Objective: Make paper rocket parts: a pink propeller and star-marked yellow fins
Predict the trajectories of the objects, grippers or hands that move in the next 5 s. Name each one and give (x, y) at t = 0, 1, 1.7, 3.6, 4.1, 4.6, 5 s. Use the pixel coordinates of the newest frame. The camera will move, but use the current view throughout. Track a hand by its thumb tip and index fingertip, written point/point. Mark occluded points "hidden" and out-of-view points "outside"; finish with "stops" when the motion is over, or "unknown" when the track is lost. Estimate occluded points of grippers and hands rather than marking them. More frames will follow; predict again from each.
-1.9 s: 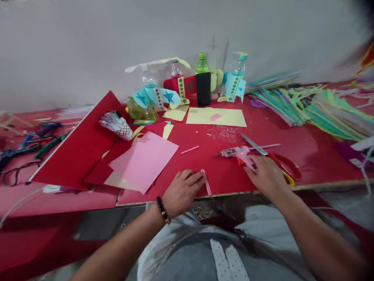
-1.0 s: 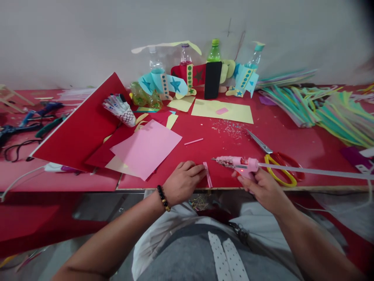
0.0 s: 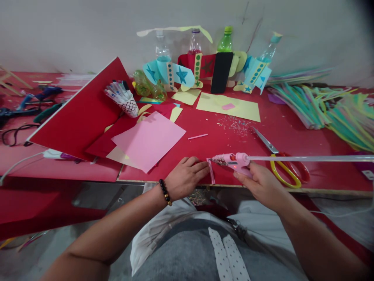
pink hot glue gun: (235, 161) (238, 170) (243, 184) (277, 149) (277, 135) (275, 139) (275, 139)
right hand: (234, 172)/(231, 167) (240, 182)/(245, 188) (245, 196)/(239, 194) (275, 163)/(282, 167) (278, 139)/(279, 148) (247, 167)/(244, 160) (219, 187)/(211, 178)

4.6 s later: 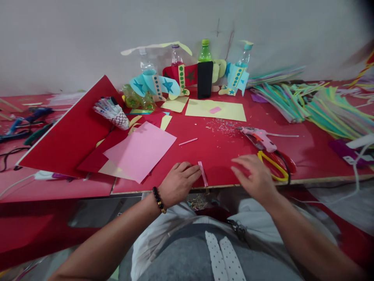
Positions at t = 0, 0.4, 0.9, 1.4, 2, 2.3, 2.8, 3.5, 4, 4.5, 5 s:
rolled pink paper tube: (203, 174) (203, 172) (204, 174) (206, 176) (205, 175) (206, 175) (205, 174) (206, 175) (205, 174) (210, 175) (214, 177)
left hand: (194, 180)/(203, 172) (194, 181)/(203, 172) (202, 176)/(204, 175) (206, 171)/(203, 173) (204, 169)/(203, 169) (204, 168)/(203, 168) (205, 168)/(203, 166) (200, 182)/(208, 171) (202, 188)/(210, 174) (203, 191)/(210, 178) (210, 177)/(211, 177)
right hand: (235, 167)/(232, 160) (211, 189)/(203, 182) (207, 186)/(204, 185) (209, 181)/(211, 188) (210, 180)/(210, 186) (211, 179)/(211, 184) (212, 180)/(207, 182) (212, 181)/(208, 183) (212, 186)/(208, 182) (213, 188)/(209, 188) (221, 177)/(218, 178)

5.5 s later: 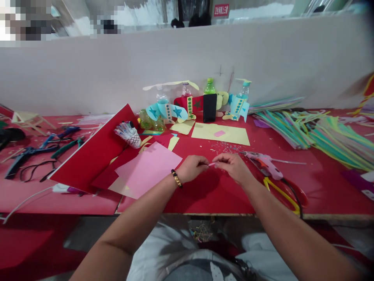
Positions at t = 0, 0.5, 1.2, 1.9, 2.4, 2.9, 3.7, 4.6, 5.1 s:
rolled pink paper tube: (212, 164) (203, 156) (201, 158) (202, 155) (200, 152) (195, 154) (201, 154) stops
rolled pink paper tube: (195, 163) (195, 163) (195, 163) (195, 163) (195, 163) (192, 163) (200, 155) stops
left hand: (207, 167)/(208, 170) (200, 158)/(200, 163) (202, 157)/(203, 161) (197, 157)/(200, 160) (190, 155)/(195, 156) (187, 156)/(189, 158) (194, 157)/(196, 159) (191, 154)/(192, 160) (192, 155)/(191, 161)
right hand: (214, 164)/(213, 164) (206, 154)/(206, 153) (202, 157)/(202, 156) (208, 153)/(207, 151) (209, 151)/(207, 147) (201, 160)/(201, 163) (205, 152)/(205, 152) (219, 142)/(219, 149) (226, 131)/(229, 130)

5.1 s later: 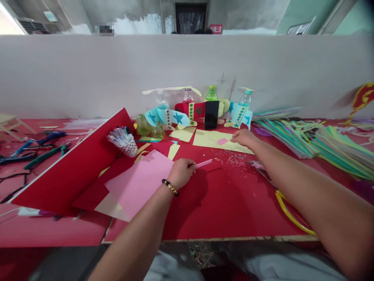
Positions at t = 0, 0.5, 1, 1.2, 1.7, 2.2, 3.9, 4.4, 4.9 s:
rolled pink paper tube: (203, 162) (204, 162) (204, 162) (206, 161) (208, 162) (211, 164) (212, 144) stops
rolled pink paper tube: (204, 164) (204, 163) (204, 164) (206, 162) (209, 164) (211, 166) (213, 145) stops
rounded yellow paper fin: hidden hidden (229, 126) (225, 126) (206, 149) (203, 151) (209, 132) (210, 135) (212, 137)
left hand: (196, 166)/(195, 172) (196, 166)/(196, 172) (196, 166)/(197, 172) (199, 165)/(199, 171) (203, 164)/(198, 162) (205, 166)/(201, 171) (208, 141)/(206, 143) unknown

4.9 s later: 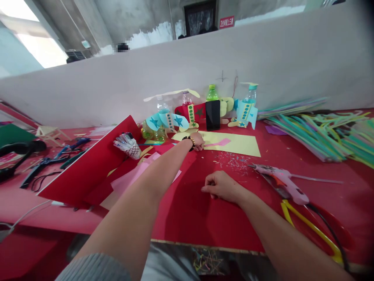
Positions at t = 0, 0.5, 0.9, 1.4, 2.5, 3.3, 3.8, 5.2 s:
large pink paper sheet: (137, 175) (137, 175) (137, 175) (137, 175) (151, 180) (183, 190) (195, 195) (201, 190)
right hand: (202, 190)/(209, 195) (203, 190)/(208, 194) (201, 190)/(208, 194) (201, 190)/(209, 194) (205, 197)/(209, 194) (202, 232)/(198, 235) (218, 234)/(216, 237) (219, 216)/(229, 225)

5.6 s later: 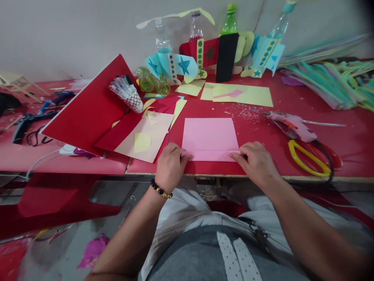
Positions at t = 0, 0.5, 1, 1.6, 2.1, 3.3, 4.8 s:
left hand: (190, 154)/(184, 159) (190, 153)/(185, 155) (190, 152)/(184, 155) (189, 152)/(184, 154) (188, 151)/(184, 149) (223, 177)/(225, 158) (197, 176)/(195, 156)
right hand: (231, 152)/(241, 161) (231, 153)/(240, 159) (231, 152)/(239, 158) (231, 152)/(237, 157) (231, 151)/(236, 156) (233, 151)/(239, 158) (218, 180)/(221, 157)

